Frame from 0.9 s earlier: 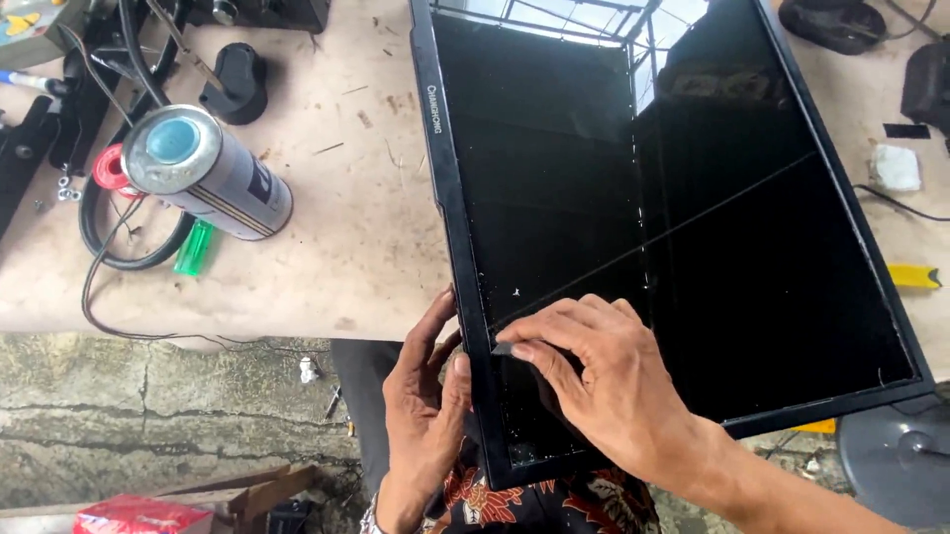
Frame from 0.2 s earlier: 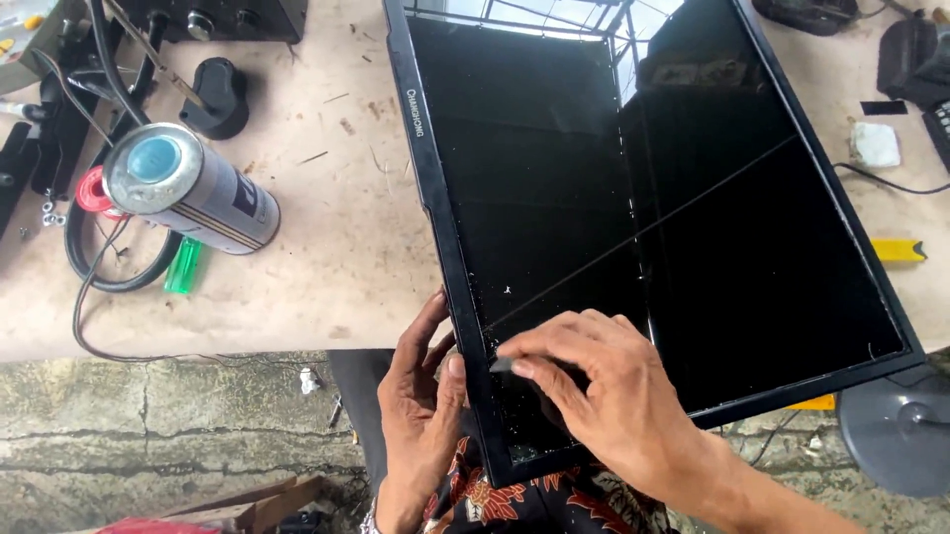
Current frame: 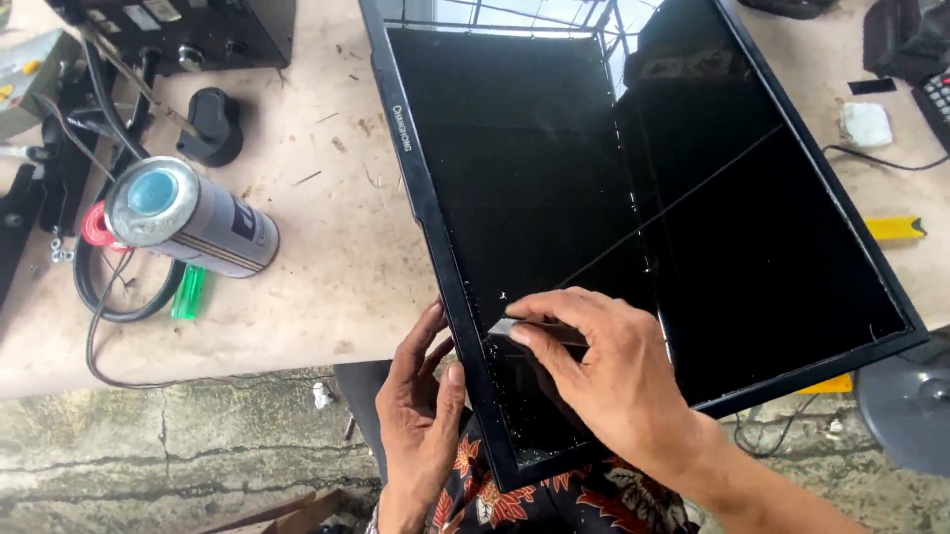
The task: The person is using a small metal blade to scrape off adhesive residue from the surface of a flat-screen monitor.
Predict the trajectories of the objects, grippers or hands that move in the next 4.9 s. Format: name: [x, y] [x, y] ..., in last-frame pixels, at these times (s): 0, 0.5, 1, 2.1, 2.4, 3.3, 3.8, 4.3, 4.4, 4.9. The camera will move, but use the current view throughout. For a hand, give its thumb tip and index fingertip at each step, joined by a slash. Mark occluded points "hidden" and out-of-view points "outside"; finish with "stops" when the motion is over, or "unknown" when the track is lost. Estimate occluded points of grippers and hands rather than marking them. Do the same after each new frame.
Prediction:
black flat-screen monitor: [620, 200] [612, 209] [588, 206] [581, 209] [590, 212] [618, 198] [621, 182] [698, 193] [705, 192] [710, 195]
small metal blade: [503, 326] [499, 363] [489, 357] [499, 337] [502, 304] [490, 326] hidden hidden hidden hidden
left hand: [457, 365]/[439, 306] [469, 366]/[449, 295] [465, 366]/[446, 298] [464, 369]/[446, 302] [465, 373]/[448, 305] [470, 378]/[453, 318] [475, 360]/[460, 339] [497, 368]/[473, 361] [499, 367]/[476, 361] [500, 362]/[482, 360]
right hand: [513, 333]/[509, 311] [505, 376]/[506, 360] [492, 377]/[497, 355] [494, 362]/[504, 351] [514, 307]/[509, 298] [497, 328]/[489, 312] [487, 326]/[479, 338] [491, 309]/[486, 311] [488, 306]/[486, 310] [483, 309]/[486, 311]

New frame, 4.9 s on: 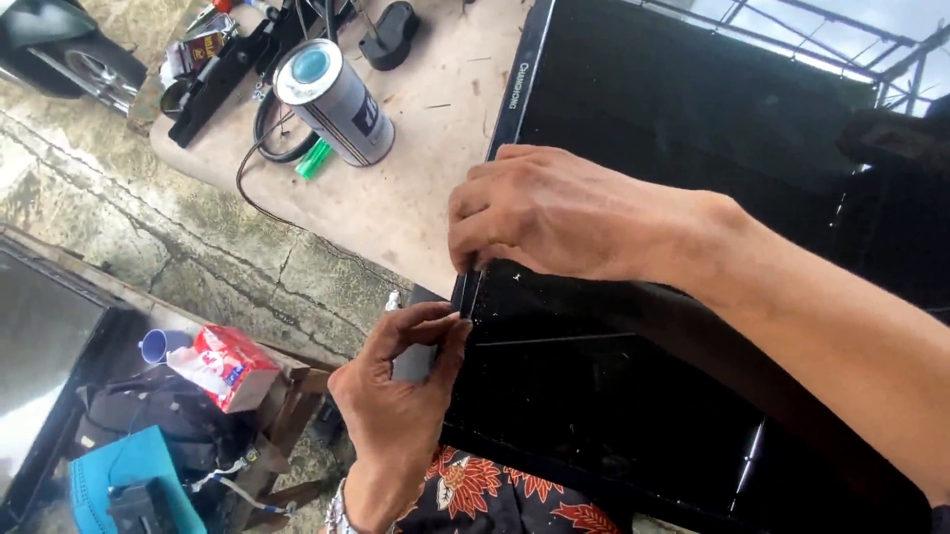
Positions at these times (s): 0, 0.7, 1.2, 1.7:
black flat-screen monitor: [764, 274] [783, 284] [792, 290] [801, 297]
left hand: [463, 321]/[447, 309] [469, 312]/[450, 300] [471, 310]/[451, 303] [478, 301]/[458, 302]
right hand: [469, 266]/[471, 270] [470, 258]/[482, 266] [472, 259]/[481, 267] [485, 233]/[483, 256]

